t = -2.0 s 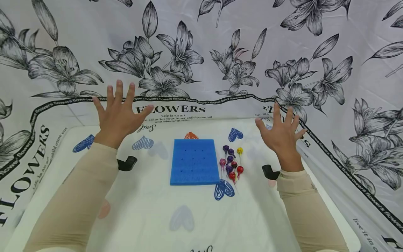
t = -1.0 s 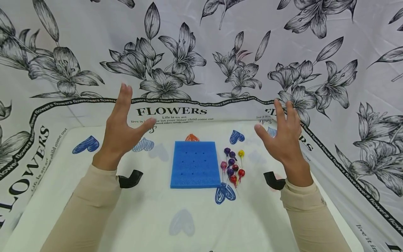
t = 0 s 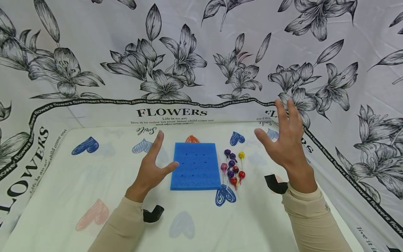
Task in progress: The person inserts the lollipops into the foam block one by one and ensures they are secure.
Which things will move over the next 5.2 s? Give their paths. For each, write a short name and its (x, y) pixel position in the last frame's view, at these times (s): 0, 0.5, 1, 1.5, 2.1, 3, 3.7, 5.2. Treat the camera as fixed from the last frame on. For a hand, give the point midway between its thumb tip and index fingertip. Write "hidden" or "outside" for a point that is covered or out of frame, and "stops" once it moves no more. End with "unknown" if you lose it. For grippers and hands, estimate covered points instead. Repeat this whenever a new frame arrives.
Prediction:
left hand: (164, 148) (174, 160) (176, 167) (178, 169) (178, 174) stops

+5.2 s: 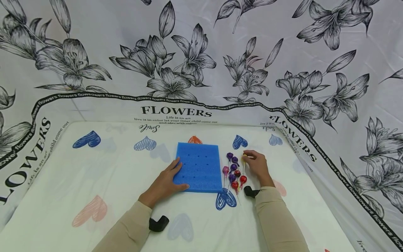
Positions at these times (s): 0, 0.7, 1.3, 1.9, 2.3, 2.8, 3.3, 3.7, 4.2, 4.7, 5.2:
yellow lollipop: (244, 159) (252, 146) (252, 133) (238, 126) (221, 128) (202, 132) (194, 140) (191, 144) (189, 149) stops
right hand: (240, 155) (249, 144) (249, 131) (235, 125) (217, 127) (199, 132) (190, 139) (187, 143) (184, 148) (187, 146) (205, 134)

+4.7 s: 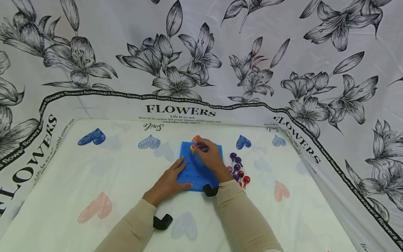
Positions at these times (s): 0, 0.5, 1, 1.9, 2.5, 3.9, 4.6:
purple lollipop: (233, 155) (233, 155) (233, 155) (233, 155) (234, 156) (246, 125) (228, 121)
right hand: (191, 145) (210, 133) (229, 130) (230, 146) (229, 153) (244, 121) (226, 119)

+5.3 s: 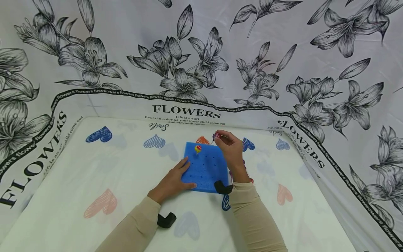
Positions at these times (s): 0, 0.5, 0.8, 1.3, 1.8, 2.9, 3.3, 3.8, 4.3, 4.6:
purple lollipop: (217, 136) (210, 146) (210, 148) (208, 151) stops
right hand: (212, 135) (206, 144) (205, 147) (203, 149) (208, 143) (250, 136) (246, 143) (240, 152) (238, 157) (240, 156)

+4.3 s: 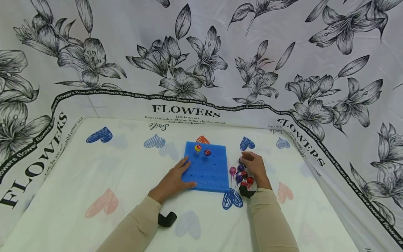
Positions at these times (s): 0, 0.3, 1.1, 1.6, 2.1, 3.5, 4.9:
purple lollipop: (242, 161) (241, 162) (243, 159) (252, 143) (255, 130) (231, 131) (218, 148)
right hand: (238, 156) (240, 154) (240, 154) (250, 140) (254, 127) (226, 129) (214, 145)

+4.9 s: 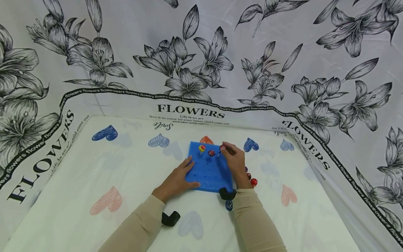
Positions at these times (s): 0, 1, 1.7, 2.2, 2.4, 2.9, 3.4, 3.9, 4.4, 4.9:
purple lollipop: (244, 169) (244, 169) (244, 169) (244, 169) (244, 169) (244, 169) (246, 168) (256, 161) (257, 153) (249, 140)
right hand: (218, 146) (218, 148) (243, 149) (251, 155) (248, 157) (243, 164) (244, 166) (254, 158) (257, 150) (248, 138)

